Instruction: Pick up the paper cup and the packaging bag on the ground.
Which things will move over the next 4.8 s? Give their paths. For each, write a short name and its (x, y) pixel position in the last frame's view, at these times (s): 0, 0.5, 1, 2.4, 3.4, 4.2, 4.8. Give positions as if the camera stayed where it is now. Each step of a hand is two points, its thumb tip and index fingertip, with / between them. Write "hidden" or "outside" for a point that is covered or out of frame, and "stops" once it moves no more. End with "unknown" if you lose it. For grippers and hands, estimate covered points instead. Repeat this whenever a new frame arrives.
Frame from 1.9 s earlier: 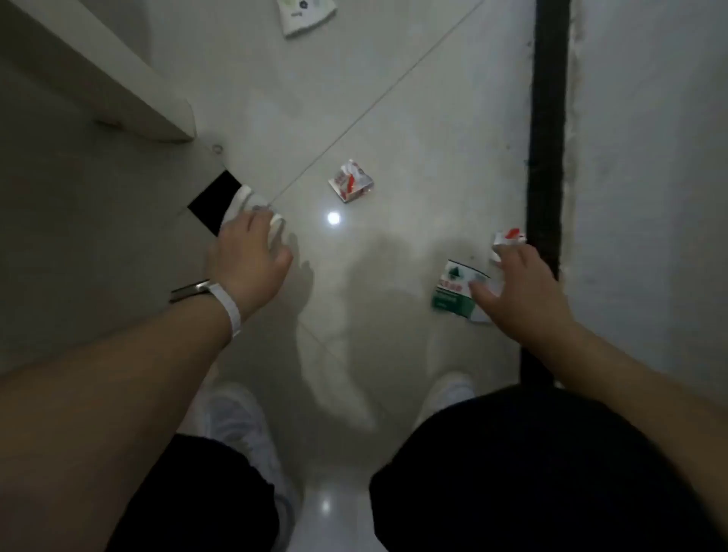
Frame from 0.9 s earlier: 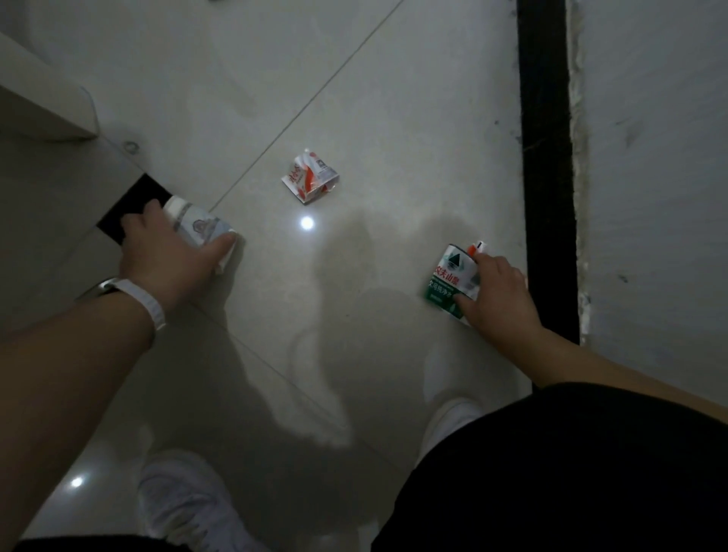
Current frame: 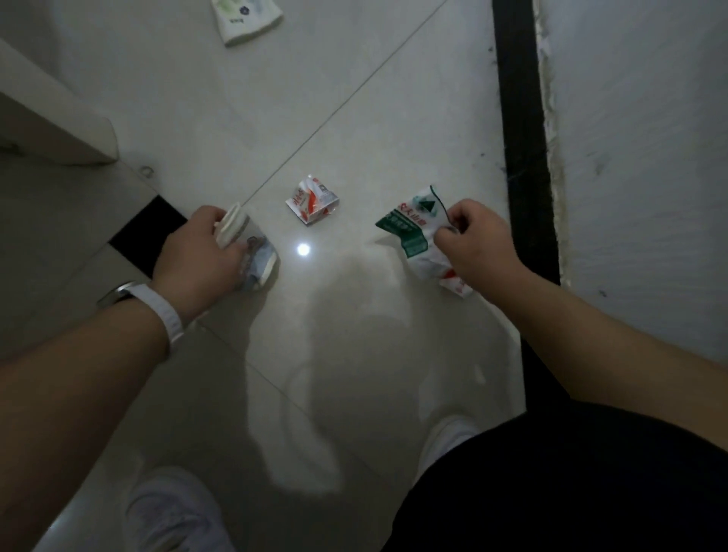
blue patterned paper cup: (249, 247) (225, 245) (230, 244) hidden hidden hidden hidden
green and white plastic label: (417, 231) (294, 221) (300, 243) hidden hidden hidden hidden
left hand: (246, 239)/(232, 224) (216, 231)/(207, 222) (222, 233)/(212, 220) unknown
right hand: (440, 229)/(444, 232) (311, 216)/(316, 206) (314, 224)/(314, 196) unknown

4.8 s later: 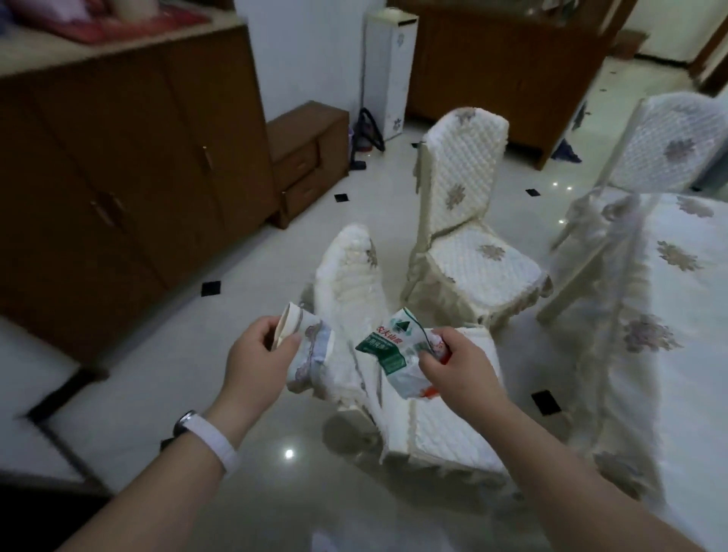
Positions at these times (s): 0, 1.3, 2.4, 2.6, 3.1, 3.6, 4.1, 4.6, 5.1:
blue patterned paper cup: (305, 347) (112, 178) (251, 98) (278, 91) (339, 86) (380, 68) (443, 66) (488, 62) (519, 53)
green and white plastic label: (398, 349) (193, 180) (299, 113) (323, 103) (371, 101) (401, 83) (462, 86) (500, 82) (532, 69)
crumpled red and white wrapper: (438, 347) (216, 176) (314, 115) (338, 105) (382, 103) (410, 83) (470, 89) (509, 83) (539, 69)
left hand: (296, 332)/(300, 328) (104, 174)/(103, 168) (249, 95)/(250, 91) (277, 89)/(278, 83) (339, 83)/(338, 80) (381, 66)/(381, 61) (443, 64)/(445, 59) (489, 60)/(491, 56) (521, 52)/(522, 49)
right hand: (424, 355)/(422, 352) (210, 181)/(209, 181) (309, 116)/(309, 118) (333, 107)/(333, 108) (377, 102)/(378, 105) (407, 84)/(407, 85) (467, 88)/(467, 90) (505, 83)/(505, 83) (536, 70)/(534, 71)

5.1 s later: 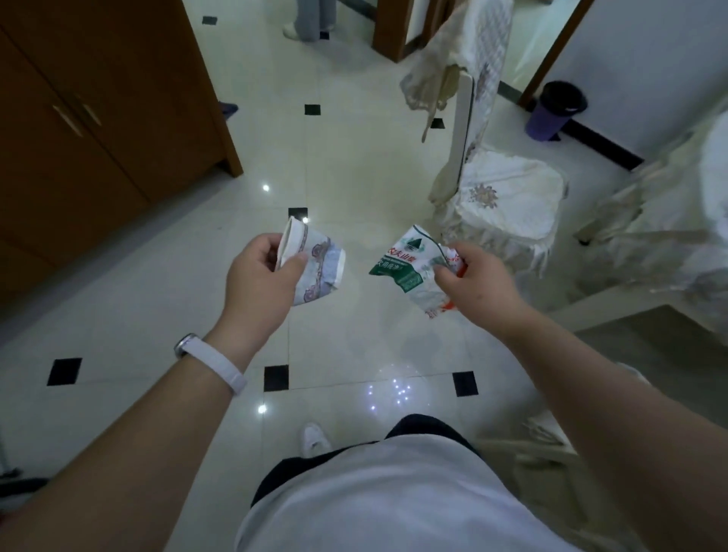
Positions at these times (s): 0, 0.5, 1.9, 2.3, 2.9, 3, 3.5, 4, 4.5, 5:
blue patterned paper cup: (313, 263) (328, 140) outside outside outside outside outside outside outside outside
green and white plastic label: (411, 264) (397, 171) outside outside outside outside outside outside outside outside
crumpled red and white wrapper: (455, 263) (427, 173) outside outside outside outside outside outside outside outside
left hand: (301, 251)/(301, 244) (323, 130)/(323, 122) outside outside outside outside outside outside outside outside
right hand: (441, 268)/(447, 276) (419, 179)/(419, 182) outside outside outside outside outside outside outside outside

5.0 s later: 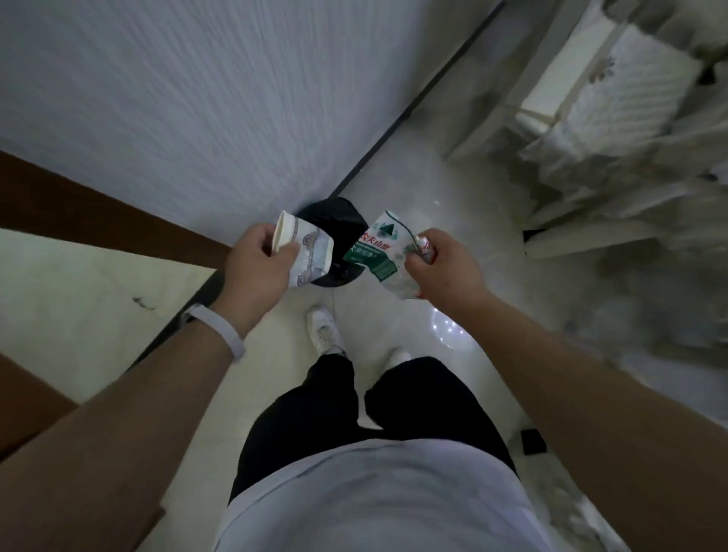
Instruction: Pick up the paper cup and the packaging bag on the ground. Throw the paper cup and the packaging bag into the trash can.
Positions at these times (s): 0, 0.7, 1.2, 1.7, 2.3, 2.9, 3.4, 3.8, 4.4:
blue patterned paper cup: (304, 249) (318, 241) hidden hidden hidden hidden hidden hidden hidden
green and white plastic label: (386, 250) (343, 230) (327, 233) hidden hidden hidden hidden hidden hidden
crumpled red and white wrapper: (425, 248) (361, 226) (346, 237) hidden hidden hidden hidden hidden hidden
left hand: (295, 240)/(291, 238) (313, 238)/(312, 237) (318, 238)/(311, 226) (340, 213)/(340, 193) (611, 328)/(639, 278) outside outside outside outside
right hand: (409, 254)/(409, 255) (357, 231)/(360, 231) (352, 242)/(353, 230) (379, 221)/(393, 208) (690, 409)/(707, 378) outside outside outside outside

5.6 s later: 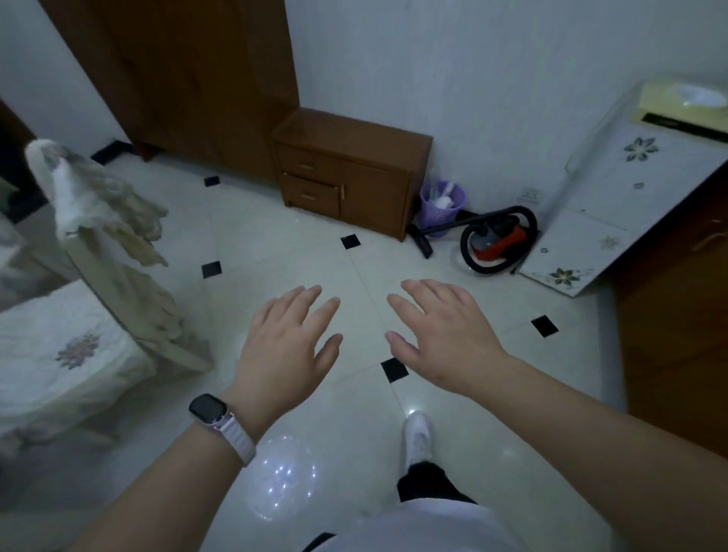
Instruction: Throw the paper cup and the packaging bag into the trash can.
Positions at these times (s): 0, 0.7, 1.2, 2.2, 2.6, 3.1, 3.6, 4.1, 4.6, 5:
left hand: (332, 336)/(326, 304) (291, 149)/(283, 133) (236, 103)/(228, 93) (150, 23)/(142, 17) (115, 21)/(105, 16) (45, 17)/(36, 14) outside outside outside outside
right hand: (396, 332)/(401, 302) (331, 145)/(329, 133) (266, 97)/(267, 93) (178, 19)/(178, 19) (145, 11)/(144, 14) (67, 3)/(67, 4) outside outside outside outside

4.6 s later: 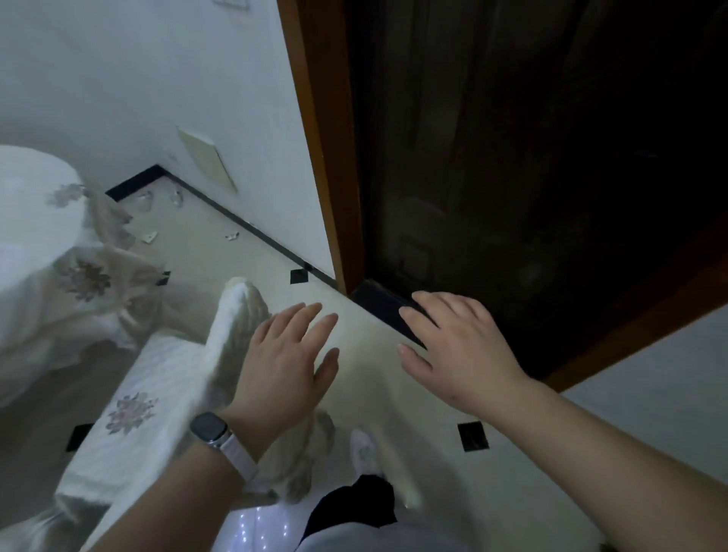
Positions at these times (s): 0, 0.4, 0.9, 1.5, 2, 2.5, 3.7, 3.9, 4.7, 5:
left hand: (331, 351)/(327, 319) (277, 228)/(274, 211) (239, 176)/(229, 168) (193, 142)/(181, 144) (120, 123)/(115, 126) (81, 108)/(77, 109) (135, 172)/(132, 176) (157, 201)/(154, 204) (159, 236)/(150, 236) (160, 238)/(154, 238)
right hand: (406, 346)/(412, 317) (338, 200)/(345, 187) (285, 145)/(286, 140) (233, 115)/(232, 115) (163, 99)/(167, 99) (126, 91)/(133, 93) (168, 163)/(171, 161) (190, 190)/(194, 189) (227, 239)/(230, 235) (225, 238)/(225, 234)

